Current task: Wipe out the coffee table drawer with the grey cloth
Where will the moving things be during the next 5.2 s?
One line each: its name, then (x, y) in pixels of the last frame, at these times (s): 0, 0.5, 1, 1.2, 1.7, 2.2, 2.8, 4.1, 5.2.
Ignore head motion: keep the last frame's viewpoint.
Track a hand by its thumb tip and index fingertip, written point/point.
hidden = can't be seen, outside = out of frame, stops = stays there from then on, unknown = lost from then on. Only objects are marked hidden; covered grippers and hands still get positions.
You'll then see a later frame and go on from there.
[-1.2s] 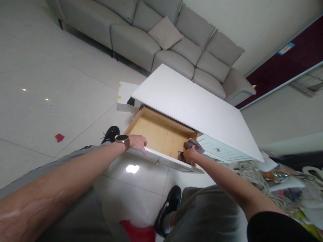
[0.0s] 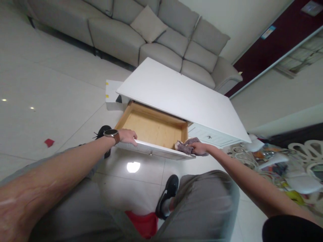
grey patterned cloth: (186, 147) (183, 148) (180, 146) (180, 146) (180, 146) (181, 146) (180, 146) (169, 147) (129, 133)
left hand: (138, 146)/(135, 142) (140, 148)/(131, 143) (139, 147)/(131, 143) (138, 147)/(133, 143) (146, 153)/(148, 146) (152, 157)/(159, 148) (148, 149)/(155, 147) (155, 160)/(162, 155) (158, 160)/(163, 155)
right hand: (193, 153)/(185, 151) (189, 153)/(182, 150) (186, 152)/(180, 146) (187, 152)/(182, 147) (187, 152)/(184, 147) (187, 152)/(185, 148) (187, 152)/(182, 147) (170, 148)/(168, 148) (130, 135)/(126, 136)

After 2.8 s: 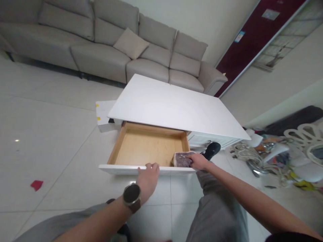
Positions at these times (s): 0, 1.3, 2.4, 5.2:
grey patterned cloth: (183, 159) (173, 164) (128, 158) (171, 143)
left hand: (152, 174)/(158, 168) (161, 184)/(167, 175) (163, 184)/(168, 176) (163, 181)/(167, 173)
right hand: (192, 164)/(186, 160) (174, 165)/(172, 165) (129, 160)/(125, 162) (176, 147)/(169, 143)

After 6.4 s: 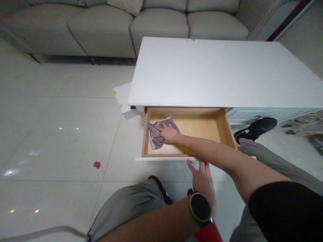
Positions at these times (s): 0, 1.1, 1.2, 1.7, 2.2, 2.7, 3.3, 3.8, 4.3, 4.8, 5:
grey patterned cloth: (161, 132) (159, 123) (161, 123) (206, 127) (204, 137) (205, 133) (204, 128) stops
left hand: (205, 172)/(208, 162) (208, 167)/(211, 154) (208, 168)/(211, 155) (206, 169)/(209, 158) (207, 169)/(210, 158) (207, 168)/(210, 157) (206, 165)/(209, 155) (207, 169)/(210, 158) stops
right hand: (165, 140)/(154, 136) (154, 125)/(153, 121) (157, 126)/(154, 121) (204, 132)/(204, 124) (206, 146)/(201, 136) (202, 137)/(200, 125) (199, 131)/(201, 120) (199, 135)/(201, 123) stops

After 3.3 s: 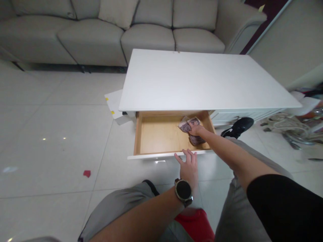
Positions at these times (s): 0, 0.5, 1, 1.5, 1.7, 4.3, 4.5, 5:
right hand: (188, 132)/(189, 122) (188, 136)/(190, 125) (187, 137)/(190, 125) (187, 136)/(189, 124) (187, 136)/(189, 124) (185, 134)/(189, 125) (186, 133)/(189, 126) (184, 137)/(184, 129)

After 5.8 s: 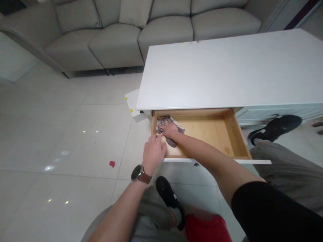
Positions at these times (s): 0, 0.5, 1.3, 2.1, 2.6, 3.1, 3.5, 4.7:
grey patterned cloth: (169, 128) (186, 134) (202, 140) (177, 138) (210, 127) (168, 130) (173, 128) (194, 134)
left hand: (165, 145)/(163, 140) (162, 147)/(159, 142) (158, 148)/(158, 140) (160, 145)/(158, 140) stops
right hand: (162, 133)/(159, 127) (182, 138)/(177, 132) (202, 149)/(193, 142) (179, 146)/(171, 140) (202, 125)/(205, 120) (162, 137)/(161, 131) (172, 135)/(167, 129) (193, 139)/(189, 132)

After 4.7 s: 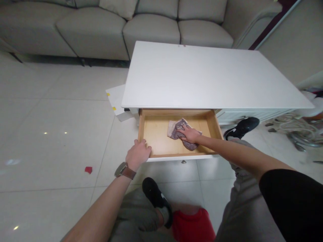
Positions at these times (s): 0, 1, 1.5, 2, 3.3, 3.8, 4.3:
grey patterned cloth: (182, 133) (189, 129) (194, 150) (144, 154) (148, 120) (156, 147) hidden
right hand: (180, 138)/(177, 131) (187, 135)/(184, 127) (193, 149)/(184, 150) (139, 157)/(134, 156) (141, 119)/(139, 117) (155, 153)/(150, 156) unknown

